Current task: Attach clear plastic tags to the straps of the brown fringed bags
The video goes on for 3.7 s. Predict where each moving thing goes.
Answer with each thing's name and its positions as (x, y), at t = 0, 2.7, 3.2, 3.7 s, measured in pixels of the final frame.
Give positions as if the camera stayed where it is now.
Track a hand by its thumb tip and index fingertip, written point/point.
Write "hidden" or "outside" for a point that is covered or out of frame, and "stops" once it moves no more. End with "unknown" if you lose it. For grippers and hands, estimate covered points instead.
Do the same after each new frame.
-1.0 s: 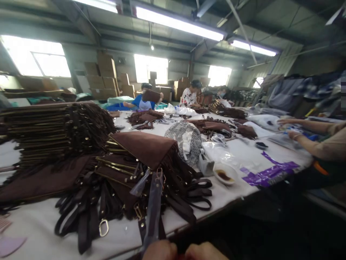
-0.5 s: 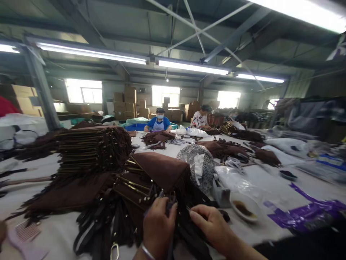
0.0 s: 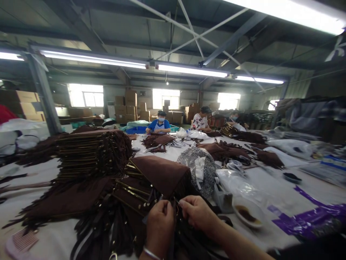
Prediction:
right hand: (179, 201)/(182, 212) (234, 181)/(233, 183) (189, 221)/(185, 220) (174, 203)/(173, 195)

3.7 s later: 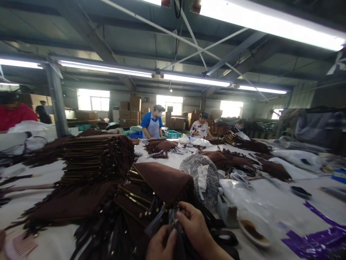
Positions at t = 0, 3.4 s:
right hand: (177, 213)/(176, 205) (168, 232)/(170, 251)

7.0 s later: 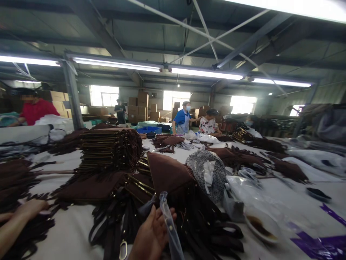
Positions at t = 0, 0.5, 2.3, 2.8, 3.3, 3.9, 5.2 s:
clear plastic strap sleeve: (169, 224) (161, 215) hidden hidden hidden (156, 232) (158, 239)
left hand: (161, 205)/(168, 206) (161, 222)/(166, 235) unknown

